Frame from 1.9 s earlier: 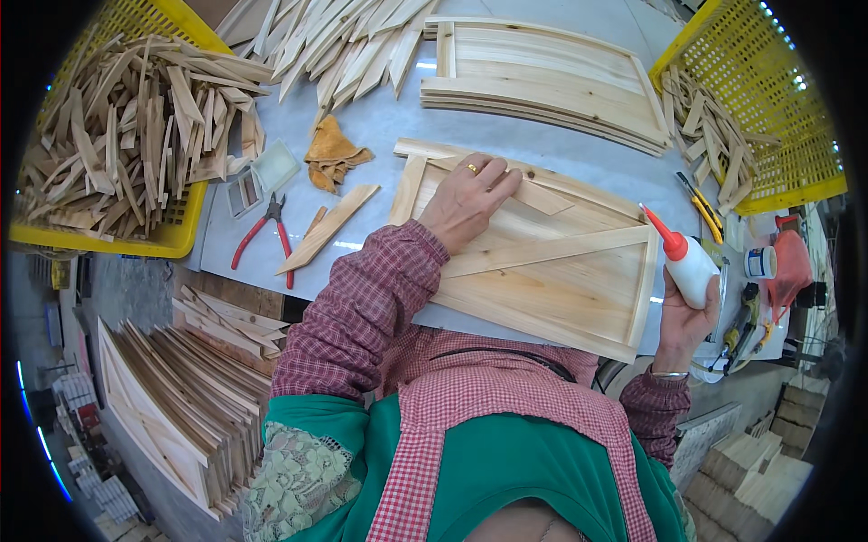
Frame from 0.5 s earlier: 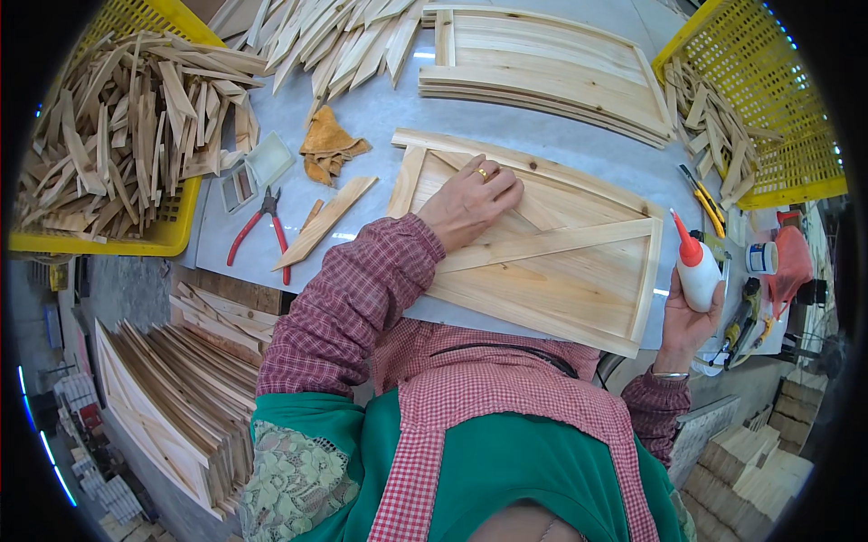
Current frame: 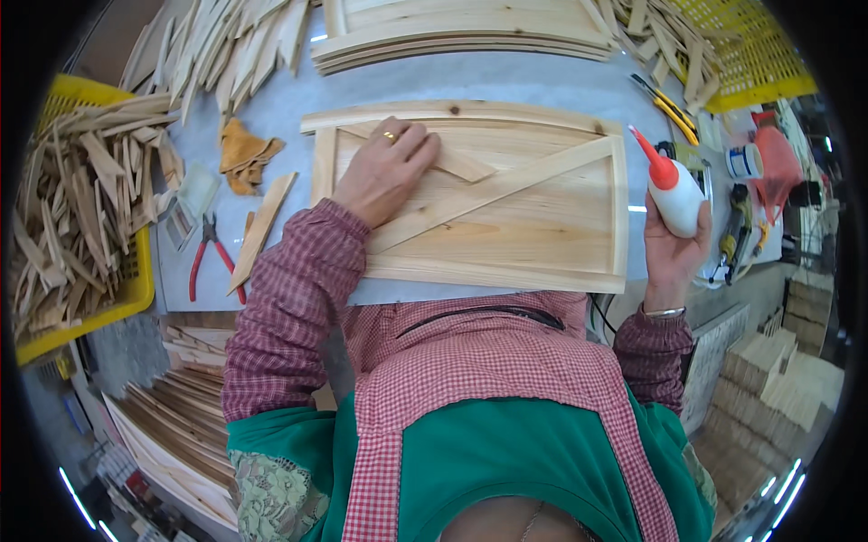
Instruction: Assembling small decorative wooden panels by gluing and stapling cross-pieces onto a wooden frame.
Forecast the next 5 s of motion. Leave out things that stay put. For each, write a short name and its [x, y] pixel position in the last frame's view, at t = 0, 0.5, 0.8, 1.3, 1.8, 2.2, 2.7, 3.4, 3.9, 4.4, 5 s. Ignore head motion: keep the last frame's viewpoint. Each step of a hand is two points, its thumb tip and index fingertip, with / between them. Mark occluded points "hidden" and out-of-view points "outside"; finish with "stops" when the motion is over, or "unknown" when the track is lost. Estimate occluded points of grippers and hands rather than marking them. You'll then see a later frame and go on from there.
white glue bottle with red nozzle: [674, 194] [691, 210] [718, 236] [725, 244] [718, 249] [720, 246] [724, 257] [730, 240] [690, 257] [700, 237] [719, 175]
short angled wooden strip: hidden hidden [651, 46] [651, 46] [639, 52] [534, 97] [539, 152] [503, 80] [522, 101] [554, 128] [560, 170]
left hand: [419, 163]/[432, 141] [397, 169]/[431, 136] [404, 148]/[447, 126] [636, 56]/[626, 44] [620, 63]/[603, 49] [510, 152]/[490, 135] [485, 125]/[502, 103] [495, 50]/[525, 58] [502, 61]/[546, 70] [545, 92]/[577, 100] [556, 150]/[569, 157]
right hand: [707, 206]/[684, 176] [721, 224]/[700, 194] [743, 256]/[729, 228] [747, 262]/[735, 238] [741, 264]/[726, 241] [742, 264]/[730, 233] [748, 278]/[734, 245] [761, 269]/[769, 235] [716, 300]/[740, 222] [701, 277]/[755, 225] [732, 192]/[759, 178]

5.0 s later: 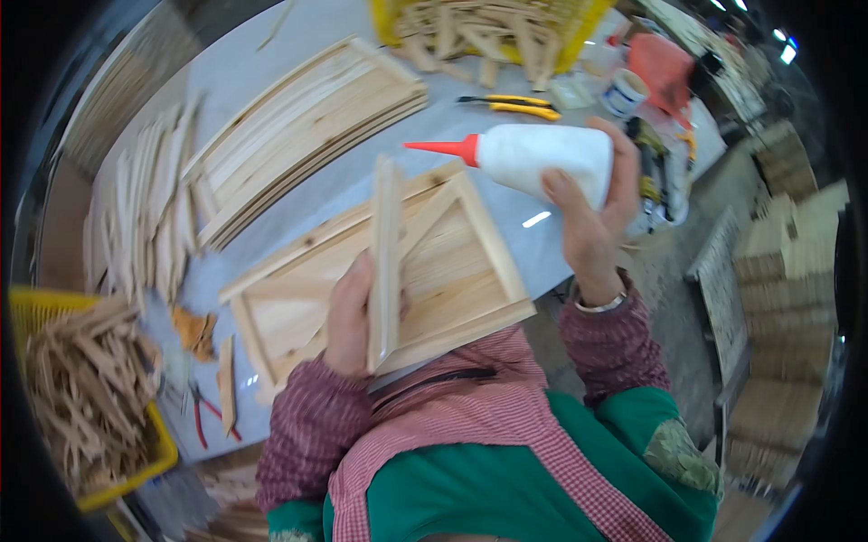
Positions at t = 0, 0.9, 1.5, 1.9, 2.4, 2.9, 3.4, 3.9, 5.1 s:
white glue bottle with red nozzle: [536, 159] [600, 136] stops
short angled wooden strip: [385, 260] [438, 301] [454, 297] [452, 294] [439, 296] [434, 294] [426, 291] stops
olive-yellow pneumatic nail gun: [554, 170] [554, 170] [554, 170] [554, 170] [554, 170] [554, 170] [561, 167] [524, 193] [370, 313]
left hand: [361, 254]/[397, 239] [416, 316]/[430, 287] [429, 308]/[448, 283] [439, 309]/[452, 282] [441, 310]/[450, 280] [328, 346]/[312, 334] [328, 347]/[316, 337] [331, 344]/[318, 334] [316, 379]/[287, 358]
right hand: [551, 169]/[588, 120] [612, 143]/[618, 134] [505, 291]/[506, 269] [510, 297]/[517, 264] [510, 296]/[517, 265] [524, 281]/[526, 254] [559, 196]/[573, 161] [519, 210]/[528, 208] [390, 358]/[397, 332]

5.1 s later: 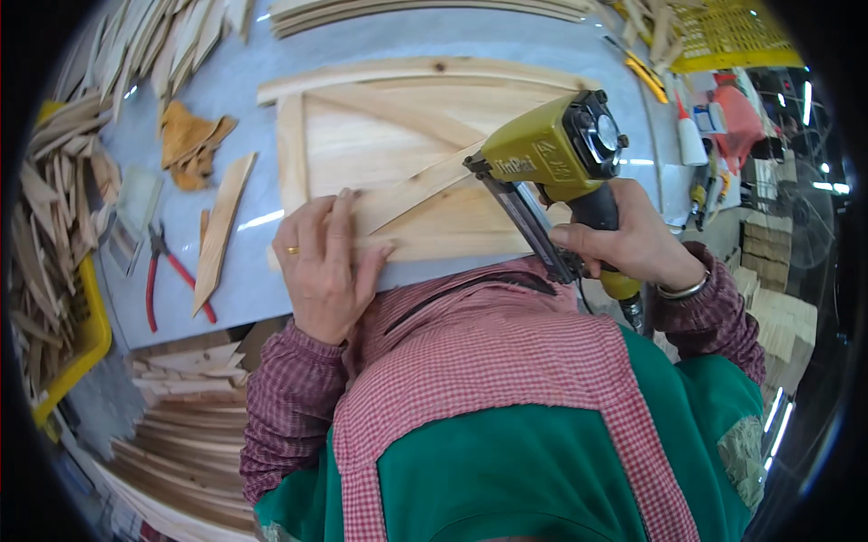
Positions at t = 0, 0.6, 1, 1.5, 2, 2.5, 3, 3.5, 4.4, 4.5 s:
olive-yellow pneumatic nail gun: [563, 176] [418, 230] [624, 192] [669, 242] [661, 243] [637, 202] [615, 168] [575, 130] [404, 22] [381, 23]
left hand: [378, 242]/[349, 202] [367, 263]/[333, 220] [366, 254]/[339, 212] [476, 169]/[481, 133] [466, 163]/[476, 131] [478, 166]/[489, 134] [470, 175]/[469, 128] [450, 193]/[429, 130] [369, 111]/[340, 70] [371, 111]/[343, 69]
right hand: [553, 237]/[546, 211] [447, 291]/[432, 235] [604, 247]/[596, 218] [648, 268]/[643, 250] [635, 279]/[632, 263] [610, 255]/[605, 238] [594, 233]/[587, 211] [560, 204]/[556, 184] [447, 110]/[452, 98] [430, 110]/[442, 98]

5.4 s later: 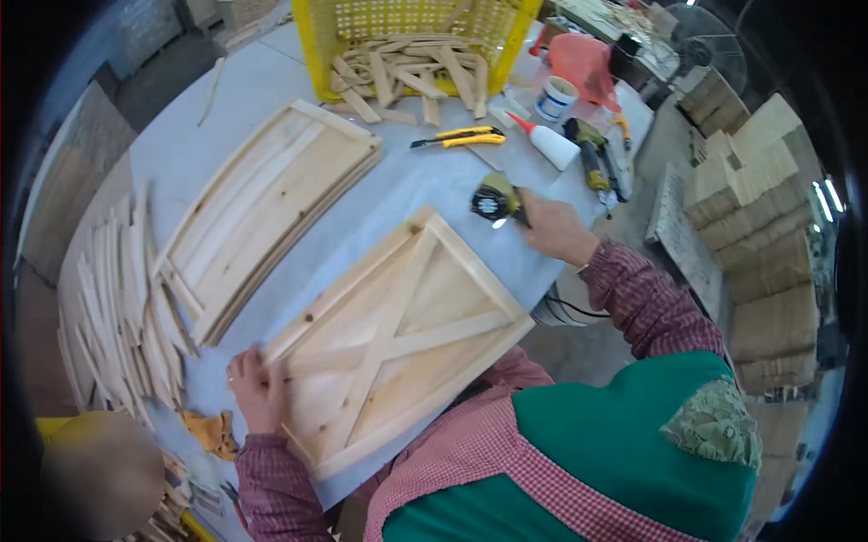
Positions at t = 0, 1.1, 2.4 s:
framed wooden panel with diagonal brace: [384, 346] outside hidden
short angled wooden strip: [325, 360] outside hidden
short angled wooden strip: [445, 333] outside hidden
olive-yellow pneumatic nail gun: [502, 202] hidden [522, 189]
plain framed wooden panel: [260, 206] [243, 215] [364, 378]
left hand: [278, 366]/[255, 349] outside [149, 461]/[143, 458]
right hand: [523, 225]/[524, 196] [342, 185]/[313, 172] [470, 279]/[455, 261]

